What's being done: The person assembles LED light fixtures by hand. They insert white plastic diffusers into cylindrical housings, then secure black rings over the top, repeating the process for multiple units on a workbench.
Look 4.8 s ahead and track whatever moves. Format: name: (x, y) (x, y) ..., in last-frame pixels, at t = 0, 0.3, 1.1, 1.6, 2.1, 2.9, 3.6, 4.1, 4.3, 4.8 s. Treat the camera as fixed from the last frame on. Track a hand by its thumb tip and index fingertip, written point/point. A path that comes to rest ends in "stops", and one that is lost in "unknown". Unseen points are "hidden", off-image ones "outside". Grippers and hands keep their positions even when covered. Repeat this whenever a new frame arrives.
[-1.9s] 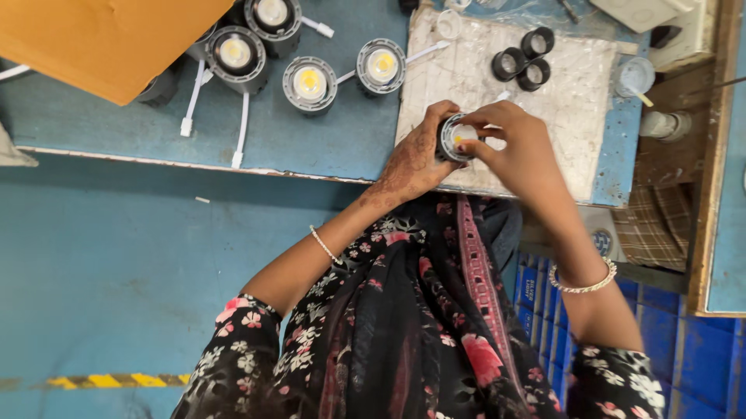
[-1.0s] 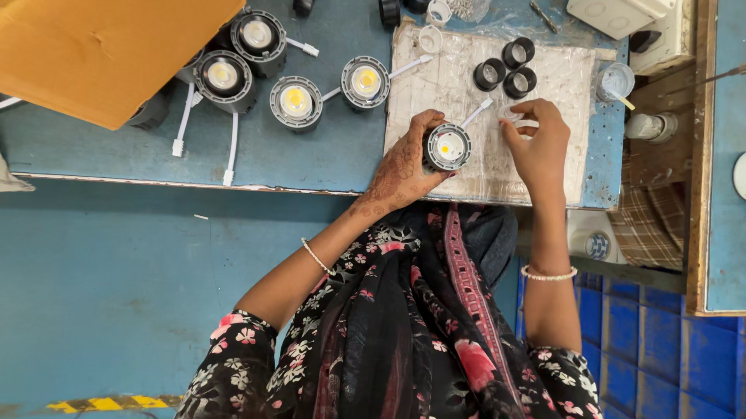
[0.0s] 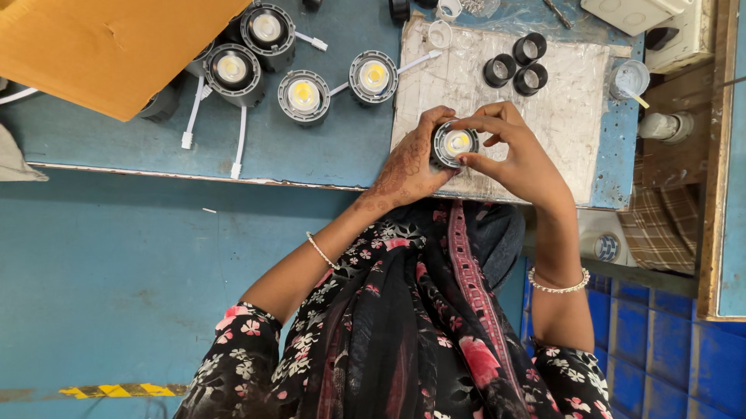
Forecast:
grey cylindrical LED housing with white lead: (455, 144) (455, 144) (452, 148) (451, 149) (451, 151) (444, 150) (427, 146) (435, 139) (435, 140) (430, 146)
translucent white plastic diffuser: (458, 143) (457, 143) (454, 148) (454, 150) (453, 150) (447, 149) (430, 145) (437, 138) (438, 138) (431, 146)
black plastic ring: (400, 8) (400, 8) (400, 8) (400, 8) (400, 8) (400, 8) (400, 8) (392, 9) (390, 9) (448, 141)
left hand: (459, 172)/(448, 109) (454, 142)/(453, 105) (449, 148)/(439, 103) (450, 144)/(438, 105) (450, 148)/(437, 114) (449, 158)/(440, 116) (430, 176)/(430, 100) (436, 168)/(437, 93) (436, 168)/(438, 94) (435, 177)/(437, 100)
right hand: (465, 161)/(459, 127) (467, 144)/(468, 123) (464, 147)/(468, 133) (465, 137)/(467, 134) (467, 138)/(466, 137) (476, 110)/(475, 101) (478, 94)/(457, 56) (388, 28)/(370, 8) (395, 27)/(394, 11) (447, 158)/(443, 118)

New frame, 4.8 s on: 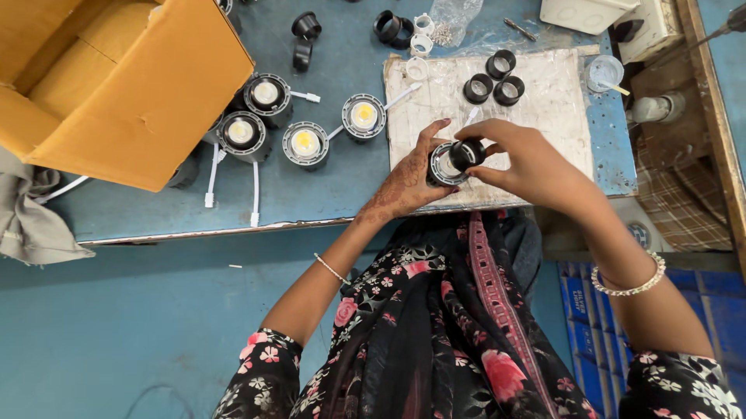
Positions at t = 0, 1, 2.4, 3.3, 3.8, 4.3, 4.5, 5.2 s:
grey cylindrical LED housing with white lead: (448, 164) (454, 167) (460, 165) (466, 156) (461, 158) (469, 161) stops
translucent white plastic diffuser: (449, 164) (460, 162) (466, 160) (471, 154) (466, 156) (473, 158) stops
black plastic ring: (467, 154) (461, 163) (468, 162) (525, 56) stops
black plastic ring: (302, 56) (302, 56) (302, 56) (302, 56) (344, 26) (481, 151) stops
left hand: (458, 193)/(446, 119) (463, 194)/(452, 119) (468, 194)/(458, 120) (471, 184)/(460, 116) (465, 188)/(453, 117) (479, 188)/(467, 112) stops
right hand: (468, 171)/(457, 134) (467, 177)/(450, 146) (471, 176)/(457, 148) (372, 62)/(369, 25) (346, 55)/(353, 15) (484, 169)/(471, 134) (483, 172)/(468, 140) (482, 172)/(466, 141)

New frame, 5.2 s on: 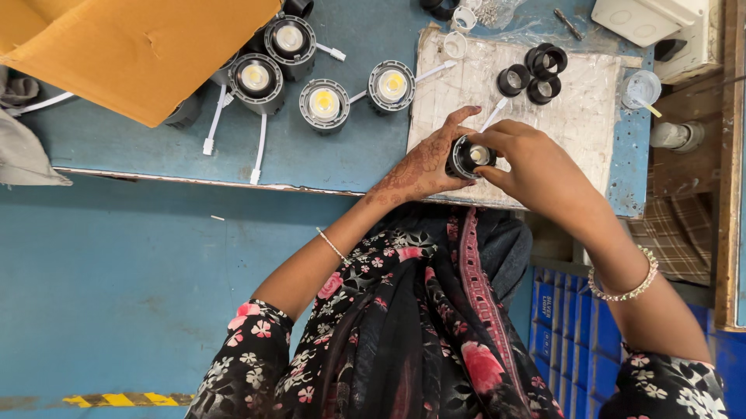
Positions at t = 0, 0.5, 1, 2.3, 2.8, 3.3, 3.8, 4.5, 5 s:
grey cylindrical LED housing with white lead: (469, 157) (468, 158) (480, 163) (497, 161) (488, 169) (480, 169) (465, 180) (462, 178) (467, 185)
translucent white plastic diffuser: (478, 154) (477, 155) (491, 163) hidden hidden hidden (474, 178) (476, 182) (477, 185)
black plastic ring: (478, 154) (475, 155) (487, 165) (508, 159) (499, 166) (492, 166) (476, 181) (472, 177) (477, 186)
left hand: (471, 187)/(476, 108) (472, 187)/(477, 107) (482, 195)/(492, 139) (486, 188)/(503, 149) (486, 195)/(492, 155) (472, 198)/(486, 157) (455, 208)/(476, 165) (457, 207)/(474, 162) (455, 212)/(476, 171)
right hand: (479, 173)/(470, 139) (481, 169)/(476, 138) (490, 182)/(491, 146) (495, 168)/(518, 152) (487, 163)/(507, 163) (477, 166)/(499, 168) (461, 184)/(480, 165) (461, 173)/(482, 175) (462, 194)/(485, 178)

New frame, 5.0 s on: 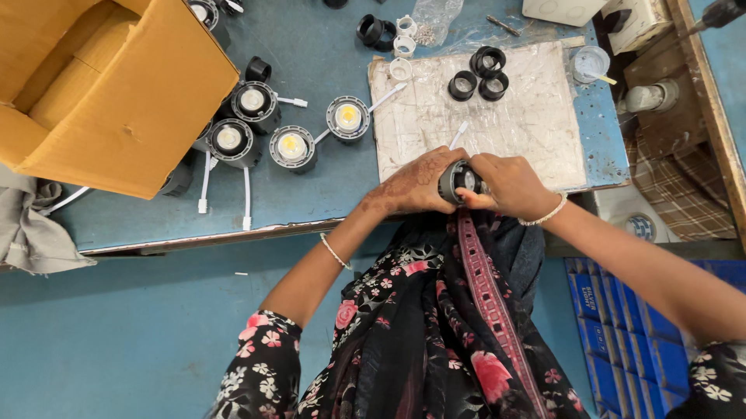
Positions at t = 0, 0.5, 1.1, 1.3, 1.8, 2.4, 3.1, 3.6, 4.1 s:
black plastic ring: (467, 180) (474, 182) (474, 179) (475, 177) (475, 180) (474, 183) (473, 184) (476, 186) (481, 189)
right hand: (457, 192)/(476, 172) (470, 197)/(483, 168) (470, 195)/(481, 165) (465, 190)/(477, 166) (463, 188)/(478, 174) (471, 203)/(484, 175) (466, 199)/(487, 185) (470, 206)/(477, 165) (479, 206)/(475, 173)

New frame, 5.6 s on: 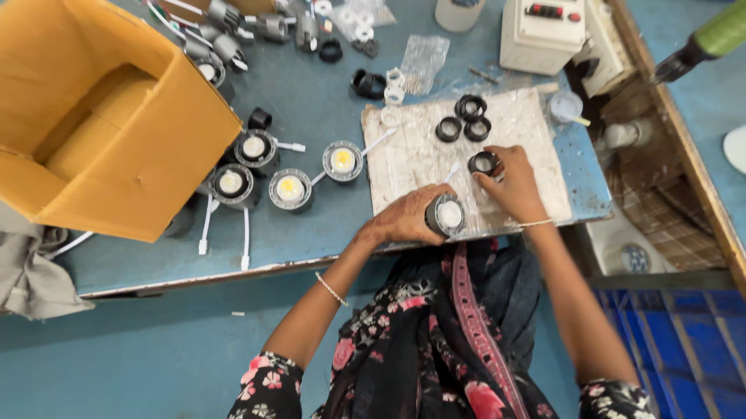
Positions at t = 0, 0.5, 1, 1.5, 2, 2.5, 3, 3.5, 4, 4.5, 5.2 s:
grey cylindrical LED housing with white lead: (445, 215) (446, 214) (439, 212) (431, 213) (433, 207) (442, 203) stops
translucent white plastic diffuser: (450, 214) (450, 212) (443, 212) (436, 213) (436, 207) (446, 202) stops
black plastic ring: (483, 164) (481, 143) (476, 145) (468, 140) stops
left hand: (442, 242)/(454, 202) (446, 241)/(457, 203) (431, 239)/(455, 209) (421, 238)/(447, 207) (423, 235)/(448, 204) (441, 232)/(453, 201) (450, 229)/(457, 198) (450, 228)/(458, 196) (446, 228)/(455, 195) stops
right hand: (477, 176)/(488, 147) (477, 156)/(495, 139) (473, 157)/(491, 140) (465, 154)/(482, 144) (484, 206)/(458, 214) (295, 315)/(286, 312) (303, 317)/(293, 298) (318, 303)/(316, 296) (341, 291)/(332, 291) (475, 188)/(469, 184) (466, 197)/(464, 191)

